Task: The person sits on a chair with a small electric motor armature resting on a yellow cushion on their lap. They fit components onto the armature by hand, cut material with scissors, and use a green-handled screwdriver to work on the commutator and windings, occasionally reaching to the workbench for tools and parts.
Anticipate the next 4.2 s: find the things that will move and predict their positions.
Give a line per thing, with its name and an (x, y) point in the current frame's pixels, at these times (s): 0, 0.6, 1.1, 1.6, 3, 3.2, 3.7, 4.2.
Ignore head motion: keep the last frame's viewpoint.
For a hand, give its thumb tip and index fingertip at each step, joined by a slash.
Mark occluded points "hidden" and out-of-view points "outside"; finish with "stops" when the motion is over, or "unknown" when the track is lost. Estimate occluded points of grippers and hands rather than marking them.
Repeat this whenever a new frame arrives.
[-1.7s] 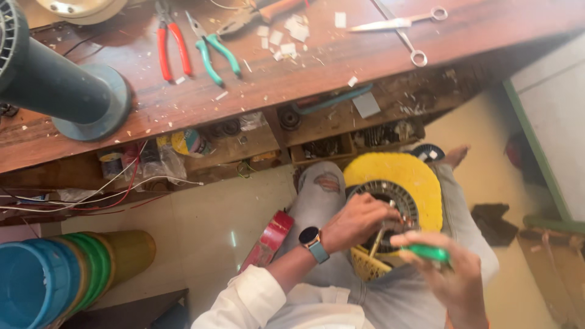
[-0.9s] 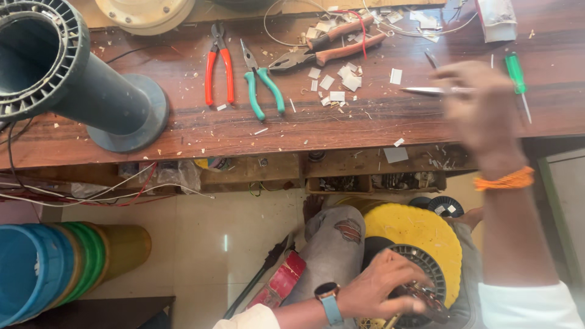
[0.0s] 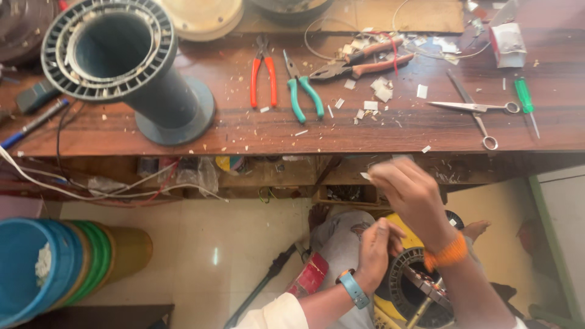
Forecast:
steel scissors: (474, 108) (474, 108) (474, 108) (484, 134) outside outside outside outside
small white insulation paper piece: (367, 175) (438, 286) (411, 245) (411, 243) (432, 301) (430, 301) (427, 299) (441, 319)
left hand: (386, 217)/(407, 234) (432, 292)/(438, 284) (409, 245)/(403, 235) (403, 240)/(407, 235) (416, 289)/(415, 292) (415, 289)/(414, 291) (413, 286)/(412, 289) (425, 322)/(442, 283)
right hand: (373, 180)/(376, 173) (435, 291)/(439, 290) (472, 131)/(515, 80) (478, 162)/(516, 118) outside outside outside outside/(447, 313)

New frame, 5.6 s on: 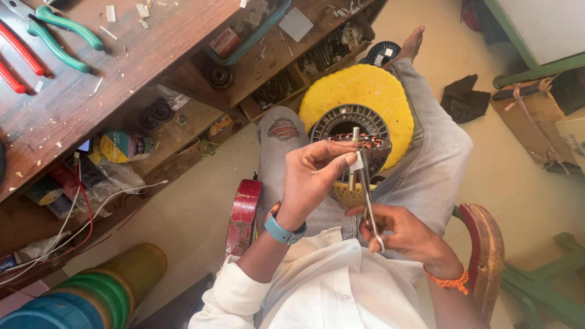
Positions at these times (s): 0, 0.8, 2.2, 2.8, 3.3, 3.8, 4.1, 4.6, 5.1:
steel scissors: (367, 196) (366, 192) (373, 193) (415, 183) outside outside outside hidden hidden
small white insulation paper piece: (356, 162) (351, 162) (357, 153) (350, 143) (324, 122) (328, 134) (346, 143) (379, 200) (395, 214)
left hand: (351, 158)/(354, 150) (347, 155)/(349, 150) (351, 150)/(354, 143) (344, 138)/(348, 135) (318, 123)/(319, 121) (320, 136)/(319, 133) (339, 145)/(337, 143) (372, 208)/(379, 202) (391, 214)/(391, 210)
right hand: (368, 248)/(351, 216) (377, 239)/(361, 224) (378, 242)/(364, 219) (420, 228)/(402, 208) outside (329, 56)/(318, 50) (354, 147)/(349, 135) (386, 203)/(387, 194) (401, 220)/(408, 216)

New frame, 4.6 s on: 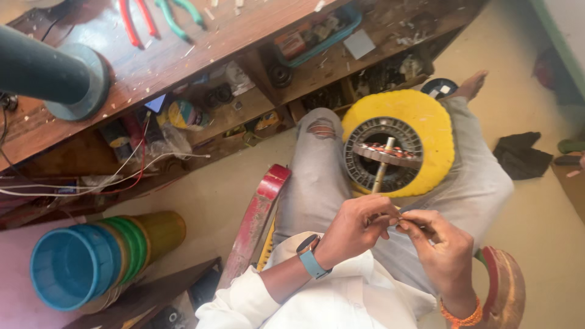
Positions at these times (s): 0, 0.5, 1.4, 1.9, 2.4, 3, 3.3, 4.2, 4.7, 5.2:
small white insulation paper piece: (399, 218) (411, 233) (389, 211) (394, 222) (373, 215) (374, 211) (373, 210) (367, 221) (395, 185) (391, 161)
copper-wound motor armature with shaft: (387, 156) (387, 156) (387, 156) (387, 156) (387, 156) (387, 156) (387, 156) (387, 156) (388, 159) (388, 142)
left hand: (389, 222)/(397, 217) (407, 233)/(408, 230) (387, 219)/(388, 213) (386, 223)/(390, 213) (368, 218)/(367, 214) (371, 214)/(371, 209) (371, 211)/(374, 206) (363, 224)/(367, 219) (377, 170)/(409, 131) (382, 156)/(399, 124)
right hand: (405, 224)/(408, 215) (415, 241)/(423, 237) (395, 220)/(396, 215) (390, 228)/(400, 220) (375, 220)/(381, 214) (377, 221)/(384, 211) (376, 214)/(377, 208) (374, 225)/(372, 225) (399, 183)/(405, 184) (392, 159)/(401, 160)

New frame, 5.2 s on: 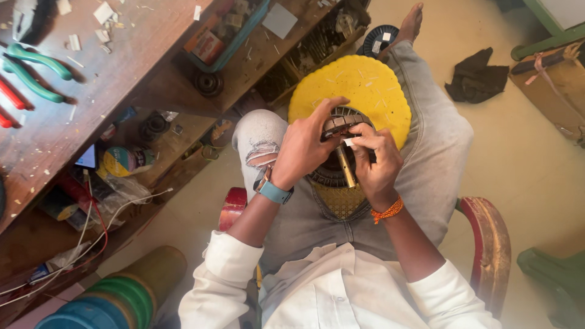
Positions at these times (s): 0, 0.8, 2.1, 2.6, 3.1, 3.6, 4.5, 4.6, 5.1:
small white insulation paper piece: (349, 142) (361, 133) (357, 151) (357, 141) hidden hidden hidden hidden hidden
copper-wound motor armature with shaft: (338, 126) (345, 129) (350, 146) (353, 136) (367, 130) (370, 119) (347, 162) stops
left hand: (339, 139)/(344, 102) (351, 139)/(356, 118) (346, 155)/(352, 137) (354, 146)/(358, 128) (366, 140)/(367, 127) (370, 130)/(369, 120) (350, 176)/(340, 144) (348, 173)/(340, 144) (342, 171)/(338, 147)
right hand: (350, 139)/(358, 138) (366, 134)/(375, 133) (365, 154)/(367, 149) (367, 144)/(363, 142) (376, 140)/(367, 137) (382, 130)/(369, 126) (355, 171)/(356, 142) (353, 172)/(354, 143) (349, 170)/(353, 143)

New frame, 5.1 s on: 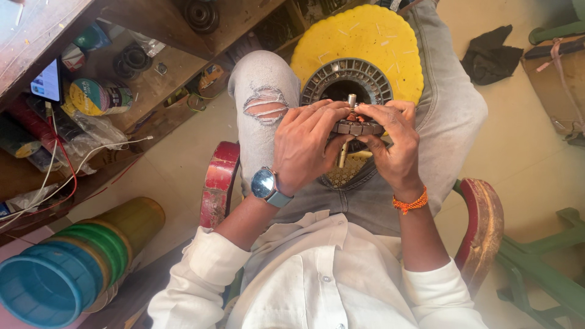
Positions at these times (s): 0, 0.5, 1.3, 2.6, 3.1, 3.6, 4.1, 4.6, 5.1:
green-handled screwdriver: hidden hidden hidden outside outside outside (442, 162) (416, 153) (416, 139)
copper-wound motor armature with shaft: (352, 125) (351, 130) (351, 130) (365, 123) (361, 126) (358, 130) (351, 131) stops
left hand: (345, 138)/(346, 109) (347, 142)/(344, 114) (344, 144)/(343, 121) (361, 144)/(374, 121) (360, 151)/(371, 128) (352, 166)/(364, 135) (345, 159)/(356, 122) (344, 156)/(359, 123) (343, 154)/(373, 125)
right hand: (353, 137)/(362, 107) (355, 136)/(361, 115) (358, 141)/(366, 122) (446, 84)/(437, 71) outside (453, 38)/(482, 22) (433, 167)/(454, 159) (405, 156)/(422, 141) (397, 145)/(408, 126)

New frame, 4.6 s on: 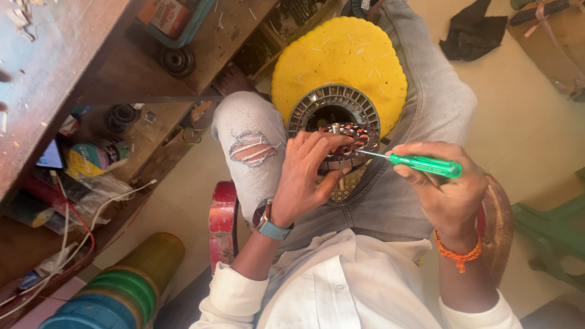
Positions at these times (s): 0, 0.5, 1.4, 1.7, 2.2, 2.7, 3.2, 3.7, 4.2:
green-handled screwdriver: (409, 162) (407, 148) (409, 156) (430, 156) (408, 111) (398, 128) (391, 122) (397, 130) (427, 137)
copper-wound motor armature with shaft: (340, 146) (344, 144) (347, 143) (346, 127) (342, 118) (345, 117) (344, 117) (346, 117) (345, 127)
left hand: (340, 173)/(348, 141) (339, 171)/(362, 140) (343, 167)/(362, 137) (347, 139)/(351, 110) (349, 131)/(345, 101) (357, 129)/(351, 108) (355, 127)/(351, 107) (356, 130)/(352, 107) (348, 140)/(348, 115)
right hand: (399, 166)/(414, 148) (389, 156)/(397, 135) (398, 159)/(406, 148) (425, 155)/(434, 140) (399, 112)/(405, 97) (377, 125)/(383, 115) (378, 120)/(380, 109) (383, 130)/(385, 118) (424, 137)/(426, 121)

